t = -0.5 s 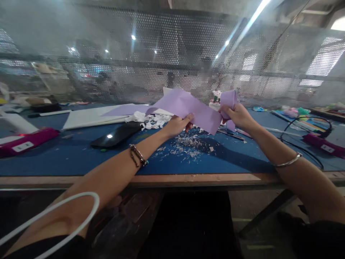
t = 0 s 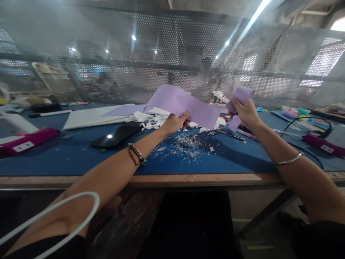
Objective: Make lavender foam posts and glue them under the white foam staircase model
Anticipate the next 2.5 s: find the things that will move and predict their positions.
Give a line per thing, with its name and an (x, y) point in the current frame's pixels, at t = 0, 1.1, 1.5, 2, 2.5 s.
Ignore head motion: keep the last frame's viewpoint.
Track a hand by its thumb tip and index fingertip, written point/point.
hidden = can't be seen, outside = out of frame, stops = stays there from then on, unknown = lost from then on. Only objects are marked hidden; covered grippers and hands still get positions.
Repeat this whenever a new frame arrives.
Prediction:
long lavender foam strip: (179, 101) (125, 126) (125, 126) (128, 125) (128, 125)
short curled lavender foam piece: (241, 97) (208, 126) (203, 133) (202, 130) (201, 123)
left hand: (190, 112)/(188, 123) (164, 113)/(165, 114) (166, 112)/(167, 114) (176, 113)/(176, 118) (194, 131)/(195, 132)
right hand: (231, 98)/(230, 109) (206, 137)/(211, 132) (206, 141)/(205, 137) (206, 134)/(206, 136) (204, 127)/(203, 130)

